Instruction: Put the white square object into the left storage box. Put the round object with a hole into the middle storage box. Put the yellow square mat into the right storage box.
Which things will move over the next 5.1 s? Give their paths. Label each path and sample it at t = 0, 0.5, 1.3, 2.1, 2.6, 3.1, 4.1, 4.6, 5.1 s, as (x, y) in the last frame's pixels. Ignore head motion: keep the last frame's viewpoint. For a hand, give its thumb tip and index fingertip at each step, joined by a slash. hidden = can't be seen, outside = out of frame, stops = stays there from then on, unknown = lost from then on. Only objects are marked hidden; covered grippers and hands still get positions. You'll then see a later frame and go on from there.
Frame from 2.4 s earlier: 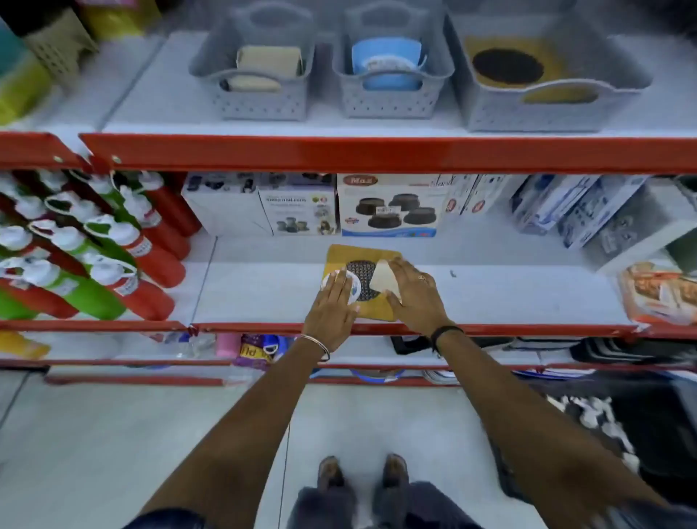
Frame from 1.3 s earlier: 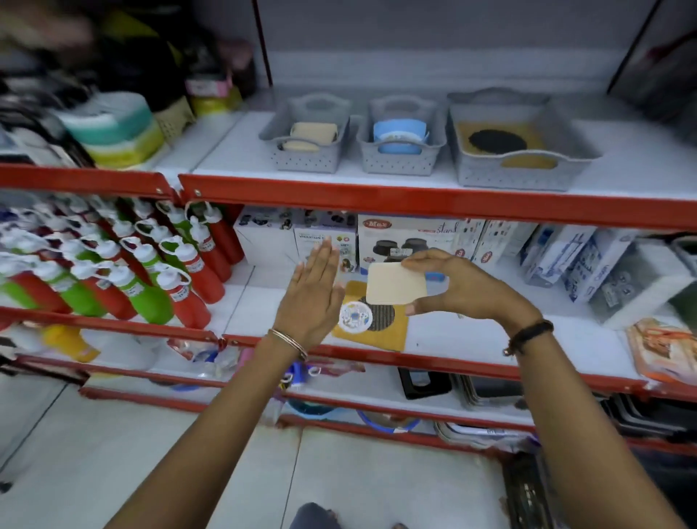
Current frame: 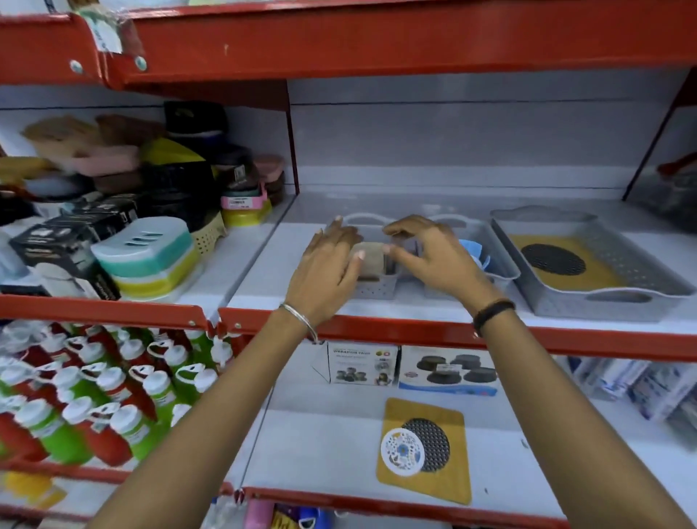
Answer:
round white perforated strainer: (402, 452) (402, 452) (420, 457) (491, 280) (448, 250) (467, 256) hidden hidden hidden
yellow square mat with black mesh center: (425, 448) (425, 448) (425, 448) (425, 448) (425, 448) (425, 448) (429, 452) (452, 398) (560, 230)
left hand: (359, 251)/(360, 237) (397, 433)/(399, 402) (395, 489)/(379, 457) (432, 270)/(424, 230) (429, 250)/(439, 243) (462, 250)/(476, 237) (402, 476)/(385, 478) (415, 461)/(403, 454) (525, 263)/(497, 232)
right hand: (386, 246)/(383, 232) (430, 432)/(426, 418) (418, 484)/(429, 448) (511, 315)/(503, 277) (453, 265)/(464, 257) (491, 251)/(487, 248) (466, 483)/(483, 494) (518, 466)/(529, 459) (665, 264)/(656, 249)

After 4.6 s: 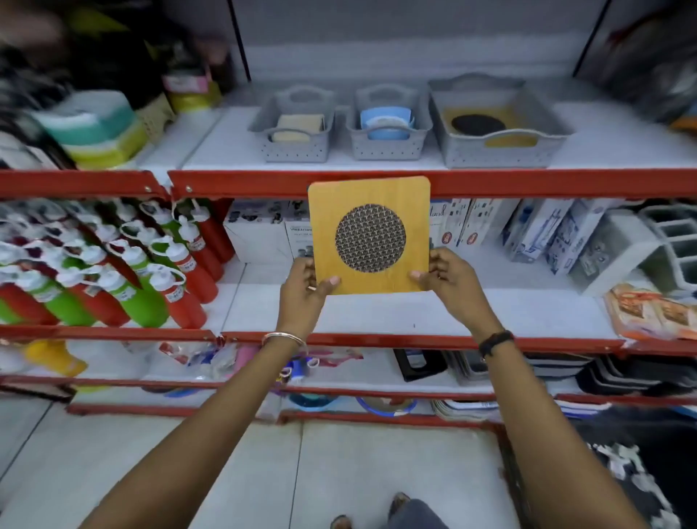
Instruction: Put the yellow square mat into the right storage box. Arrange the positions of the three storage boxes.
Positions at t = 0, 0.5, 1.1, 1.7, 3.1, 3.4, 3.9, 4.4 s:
yellow square mat with black mesh center: (370, 237) (462, 79) (481, 132) stops
left hand: (336, 278)/(324, 269) (420, 104)/(403, 79) (467, 143)/(473, 132) (444, 80)/(448, 75) (292, 78)/(298, 73) (275, 110)/(276, 112) (287, 138)/(290, 106) (294, 112)/(296, 109)
right hand: (411, 273)/(417, 265) (528, 92)/(529, 84) (506, 134)/(506, 121) (476, 82)/(477, 80) (364, 85)/(353, 77) (332, 109)/(322, 102) (307, 137)/(309, 99) (337, 98)/(349, 96)

